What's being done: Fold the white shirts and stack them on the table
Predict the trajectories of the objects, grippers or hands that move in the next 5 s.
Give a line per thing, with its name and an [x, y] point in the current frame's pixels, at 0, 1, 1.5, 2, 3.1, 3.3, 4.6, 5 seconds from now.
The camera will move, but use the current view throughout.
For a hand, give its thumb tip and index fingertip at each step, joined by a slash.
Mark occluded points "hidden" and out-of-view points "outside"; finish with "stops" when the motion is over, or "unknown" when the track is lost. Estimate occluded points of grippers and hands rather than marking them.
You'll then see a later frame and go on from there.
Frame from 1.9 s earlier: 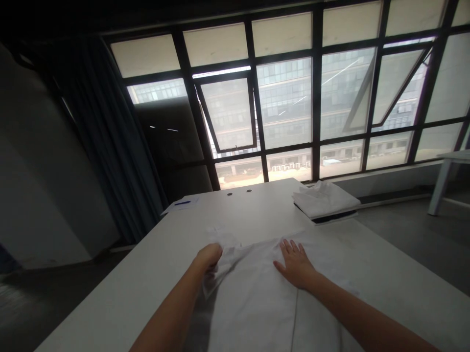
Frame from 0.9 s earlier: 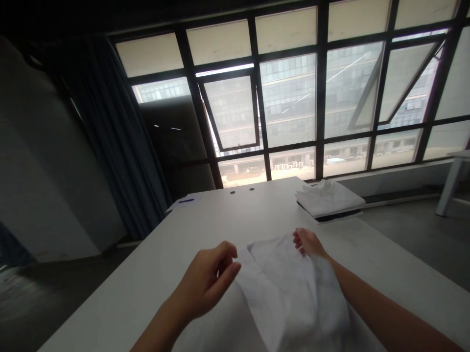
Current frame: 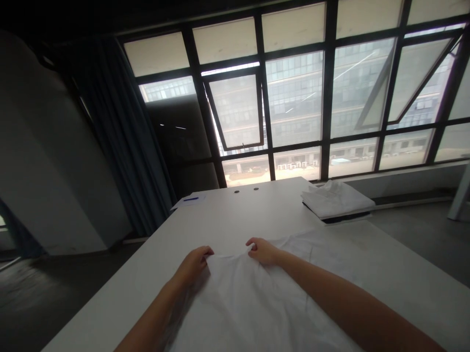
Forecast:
white shirt: [264, 298] [266, 297] [264, 295] [271, 297] [269, 281] [269, 280] [276, 297] [273, 295]
left hand: [207, 260]/[213, 257] [225, 250]/[224, 245] [240, 274]/[240, 258] [254, 332]/[250, 292] unknown
right hand: [253, 253]/[247, 246] [245, 251]/[243, 246] [273, 246]/[271, 240] [314, 290]/[304, 265] [302, 287]/[307, 291] [305, 285]/[305, 281] [304, 346]/[303, 342] [310, 319]/[312, 322]

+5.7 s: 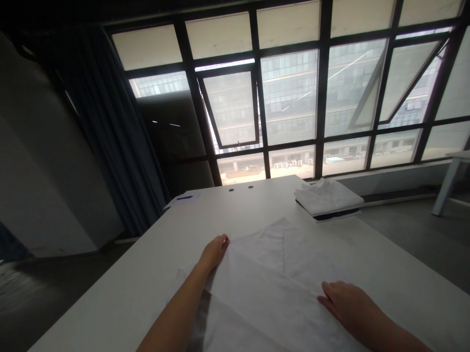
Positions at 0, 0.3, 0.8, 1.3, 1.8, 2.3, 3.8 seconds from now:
white shirt: [266, 289] [266, 289] [265, 290] [264, 291] [262, 279] [264, 278] [259, 285]
left hand: [227, 241]/[228, 242] [223, 248]/[219, 250] [211, 248]/[210, 250] [239, 274]/[230, 255] [240, 245]/[232, 232] [274, 305]/[270, 271] [188, 297]/[188, 282]
right hand: [320, 296]/[326, 300] [313, 322]/[300, 298] [308, 347]/[288, 300] outside/[289, 310] [291, 310]/[278, 280] [294, 302]/[285, 269] outside/[278, 305]

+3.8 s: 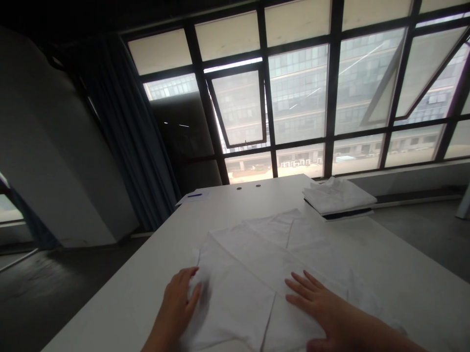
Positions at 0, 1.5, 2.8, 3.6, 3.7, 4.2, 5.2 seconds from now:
white shirt: [269, 278] [269, 263] [266, 253] stops
left hand: [202, 286]/[201, 272] [201, 294]/[215, 285] [199, 265]/[197, 277] [174, 262]/[172, 275] [180, 266]/[175, 280] [192, 284]/[186, 294] [245, 255]/[243, 261]
right hand: outside/[287, 297] [334, 313]/[311, 292] [331, 249]/[334, 254] [334, 253]/[336, 255] stops

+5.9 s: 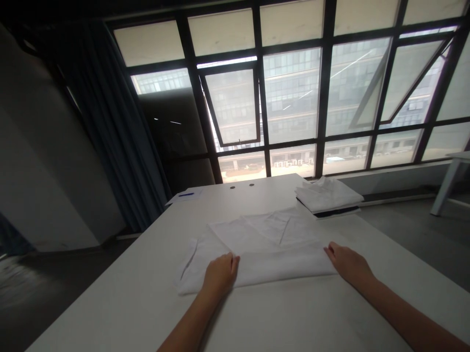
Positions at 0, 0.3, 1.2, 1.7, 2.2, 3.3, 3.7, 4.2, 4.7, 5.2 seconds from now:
white shirt: [261, 251] [262, 251] [261, 250] [260, 249] [260, 251] [265, 268] [265, 266] [267, 275] [270, 303] [269, 300]
left hand: [236, 257]/[233, 264] [235, 256]/[234, 258] [260, 277]/[257, 254] [259, 277]/[255, 253] [238, 277]/[234, 254] [252, 301]/[254, 271] [265, 299]/[265, 266] [224, 308]/[227, 277] [206, 305]/[211, 286] [209, 261]/[208, 256]
right hand: [326, 248]/[333, 255] [327, 248]/[332, 254] [311, 251]/[303, 246] [264, 273]/[261, 254] [305, 261]/[304, 245] [298, 287]/[292, 264] [282, 286]/[279, 259] [326, 293]/[319, 265] [334, 278]/[338, 283] [320, 241]/[312, 232]

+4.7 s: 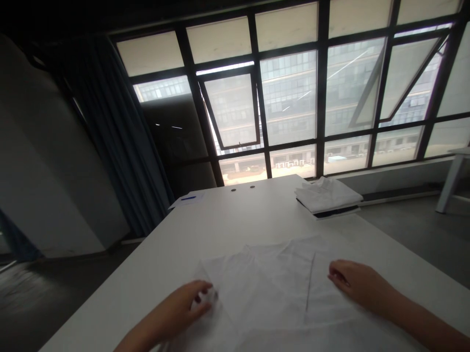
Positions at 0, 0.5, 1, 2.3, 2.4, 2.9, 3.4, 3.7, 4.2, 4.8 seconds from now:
white shirt: [269, 303] [270, 301] [270, 299] [275, 297] [275, 297] [273, 290] [272, 290] stops
left hand: [207, 305]/[213, 287] [210, 263]/[210, 258] [209, 262]/[208, 260] [229, 288]/[236, 275] [253, 296]/[256, 275] [258, 277]/[261, 272] [257, 282]/[261, 281] [258, 282]/[266, 276] [270, 291]/[267, 276] [263, 288]/[257, 262]
right hand: [332, 277]/[336, 283] [320, 242]/[312, 233] unknown

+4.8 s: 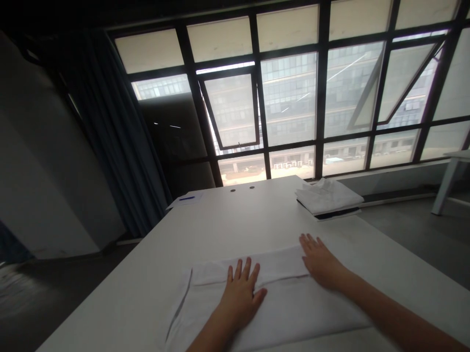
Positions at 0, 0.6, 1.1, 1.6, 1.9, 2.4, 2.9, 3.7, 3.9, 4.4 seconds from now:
white shirt: [272, 294] [271, 294] [272, 295] [271, 287] stops
left hand: [265, 291]/[259, 264] [244, 285]/[232, 261] [237, 276]/[228, 258] [276, 303]/[272, 272] [277, 294]/[271, 266] [270, 297]/[265, 269] [254, 269]/[253, 260] [241, 271]/[225, 255] [241, 266]/[233, 253] [272, 299]/[272, 272]
right hand: [304, 258]/[300, 241] [267, 275]/[267, 253] [307, 256]/[308, 240] [324, 242]/[320, 232] [277, 269]/[272, 254] [304, 265]/[301, 247] [289, 262]/[283, 247] [314, 253]/[312, 240] [332, 248]/[331, 239] [328, 252]/[338, 256]

